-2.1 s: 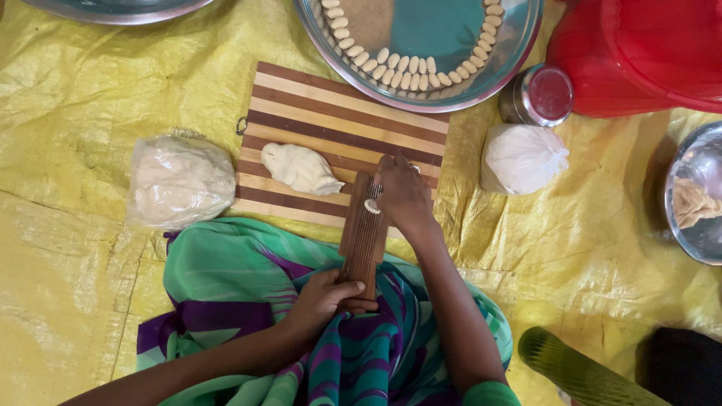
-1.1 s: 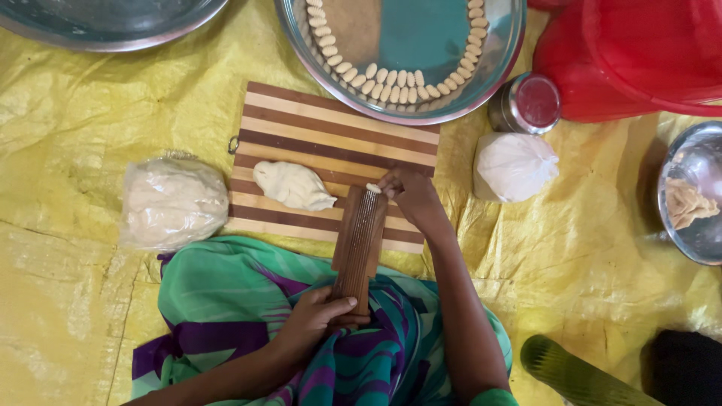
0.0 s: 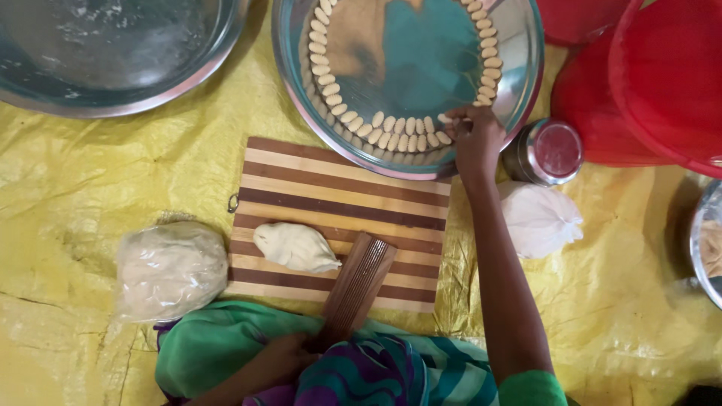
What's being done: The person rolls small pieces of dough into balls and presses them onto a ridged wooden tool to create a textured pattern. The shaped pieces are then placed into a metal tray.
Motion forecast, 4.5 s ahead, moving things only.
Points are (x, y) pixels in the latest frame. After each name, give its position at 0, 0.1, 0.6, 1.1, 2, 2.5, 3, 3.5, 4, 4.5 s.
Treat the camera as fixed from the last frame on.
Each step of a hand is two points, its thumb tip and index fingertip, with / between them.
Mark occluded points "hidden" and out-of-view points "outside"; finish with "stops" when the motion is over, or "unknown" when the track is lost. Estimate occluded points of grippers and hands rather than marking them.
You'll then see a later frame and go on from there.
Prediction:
ridged wooden paddle: (357, 289) (354, 290) (351, 307) stops
small dough piece: (446, 117) (441, 117) (434, 125) (443, 134) stops
oblong lump of dough: (294, 247) (294, 247) (294, 247) (286, 246) (283, 237) stops
left hand: (320, 357)/(315, 352) (314, 358)/(307, 352) (308, 335)/(310, 342) (322, 278)/(335, 235) (327, 254)/(338, 223) (335, 251)/(341, 235) (331, 249)/(337, 230) (328, 248)/(337, 234) (335, 246)/(334, 228) (334, 244)/(335, 226)
right hand: (464, 119)/(453, 113) (461, 120)/(448, 114) (454, 126)/(445, 117) (353, 256)/(352, 242) (336, 244)/(327, 236) (336, 251)/(336, 241) (332, 258)/(329, 237) (338, 250)/(333, 240) (337, 252)/(333, 234) (341, 247)/(339, 237)

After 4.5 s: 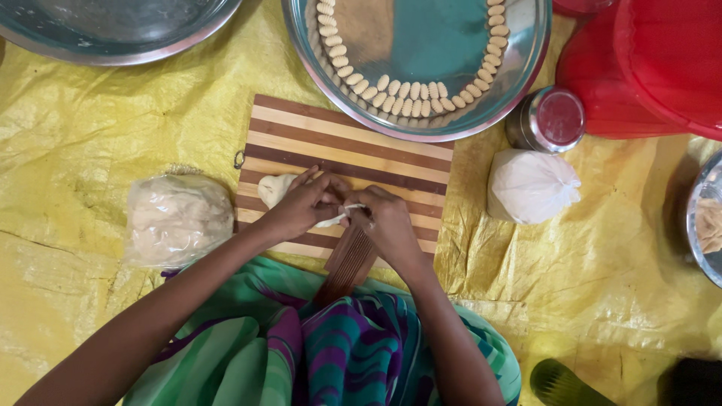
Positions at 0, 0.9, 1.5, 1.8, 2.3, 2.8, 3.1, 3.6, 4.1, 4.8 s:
small dough piece: (352, 209) (344, 252) (322, 305) (320, 317) (314, 324) (332, 317) (331, 322) (327, 318) (327, 311) hidden
left hand: (344, 209)/(346, 192) (345, 174)/(380, 143) (271, 212)/(367, 168) (241, 223)/(356, 159) (236, 217)/(355, 146) (247, 206)/(381, 145) (246, 201)/(384, 141) (244, 199)/(381, 138) (259, 193)/(390, 156) (308, 156)/(361, 139)
right hand: (351, 210)/(350, 200) (345, 248)/(350, 232) (341, 304)/(329, 297) (342, 313)/(328, 306) (337, 330)/(329, 329) (343, 316)/(335, 313) (346, 323)/(338, 321) (341, 319)/(338, 318) (346, 331)/(358, 297) (363, 278)/(364, 174)

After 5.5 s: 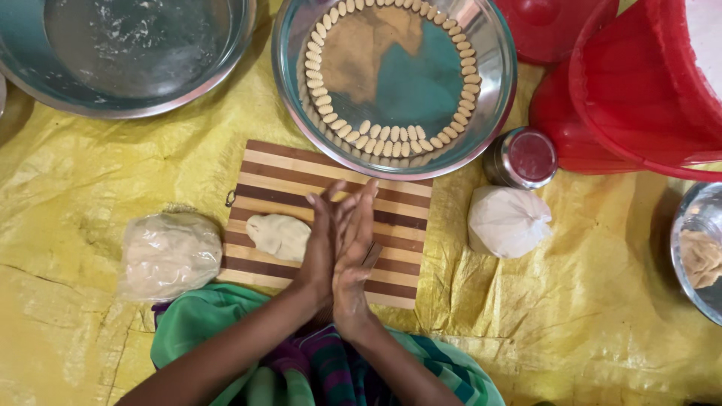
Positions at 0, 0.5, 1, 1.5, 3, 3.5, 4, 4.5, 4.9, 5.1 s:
ridged wooden paddle: (344, 288) (344, 288) (339, 292) (357, 278) (349, 291) (347, 291) (346, 291) (346, 289) (331, 281) (331, 281)
small dough piece: hidden hidden (374, 214) (385, 224) (361, 262) (366, 245) (367, 239) (391, 215) (431, 139) (427, 144)
left hand: (312, 202)/(349, 188) (307, 196)/(313, 160) (309, 342)/(295, 327) (344, 311)/(347, 320) (343, 331)/(340, 341) (341, 334)/(336, 343) (338, 337)/(334, 345) (320, 352)/(321, 348) (276, 294)/(288, 291) (273, 293)/(285, 290)
right hand: (370, 273)/(370, 196) (375, 228)/(332, 213) (387, 208)/(369, 203) (379, 230)/(376, 215) (357, 257)/(370, 241) (382, 226)/(378, 217) (370, 240)/(377, 235) (406, 223)/(404, 210) (444, 135)/(434, 131) (441, 139)/(429, 136)

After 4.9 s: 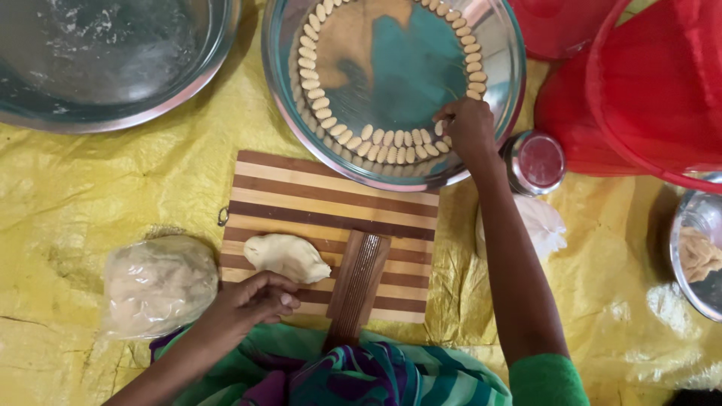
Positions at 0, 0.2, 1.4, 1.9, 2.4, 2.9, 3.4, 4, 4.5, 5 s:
small dough piece: hidden hidden hidden (321, 255) (320, 249) (317, 256) (325, 253) (404, 271) outside hidden
oblong lump of dough: (287, 257) (287, 257) (267, 249) (267, 250) (267, 247) (269, 252) (269, 248) (306, 267) stops
left hand: (282, 297)/(293, 291) (279, 296)/(289, 290) (320, 268)/(325, 228) (321, 260)/(322, 218) (320, 267)/(318, 239) (317, 260)/(316, 245) (313, 254)/(315, 239) (381, 282)/(378, 190) outside outside/(287, 351)
right hand: (449, 121)/(437, 117) (444, 125)/(432, 121) (324, 265)/(317, 257) (328, 256)/(314, 242) (325, 253)/(327, 246) (327, 259)/(319, 247) (323, 259)/(324, 254) (419, 281)/(444, 247) unknown

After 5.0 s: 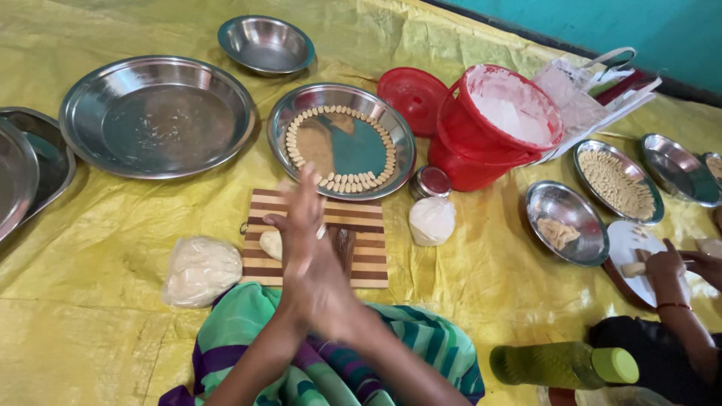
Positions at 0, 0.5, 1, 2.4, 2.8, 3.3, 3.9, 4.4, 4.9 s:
ridged wooden paddle: (340, 253) (340, 253) (340, 253) (340, 253) (340, 253) (340, 253) (340, 253) (343, 271) (344, 271)
small dough piece: hidden hidden hidden hidden hidden hidden (353, 293) (361, 291) (366, 283)
left hand: (266, 238)/(277, 177) (267, 230)/(282, 186) (261, 223)/(292, 193) (276, 237)/(303, 212) (265, 236)/(298, 210) (261, 238)/(285, 213) (325, 301)/(319, 302) (329, 319)/(326, 320) (335, 308)/(330, 321)
right hand: (288, 280)/(286, 197) (289, 273)/(285, 201) (287, 259)/(283, 201) (276, 263)/(293, 207) (284, 267)/(290, 213) (299, 254)/(303, 216) (363, 291)/(349, 283) (360, 292)/(357, 286) (365, 284)/(363, 279)

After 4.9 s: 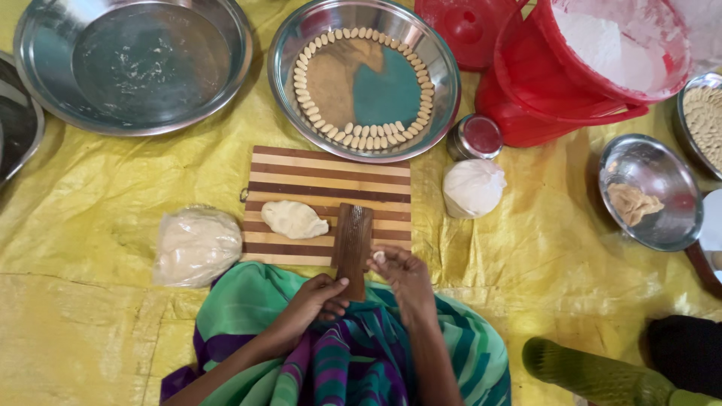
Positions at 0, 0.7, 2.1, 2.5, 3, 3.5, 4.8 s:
small dough piece: (379, 257) (357, 244) (351, 228) (348, 219) (336, 224) (333, 225) (412, 149)
left hand: (343, 281)/(338, 292) (349, 287)/(343, 295) (334, 292)/(329, 301) (328, 294)/(323, 302) (325, 308)/(320, 317) (308, 287)/(312, 290) (244, 228)/(258, 233)
right hand: (379, 258)/(377, 251) (360, 251)/(362, 234) (355, 236)/(360, 224) (356, 219)/(356, 213) (361, 219)/(356, 215) (339, 230)/(333, 212) (421, 146)/(417, 139)

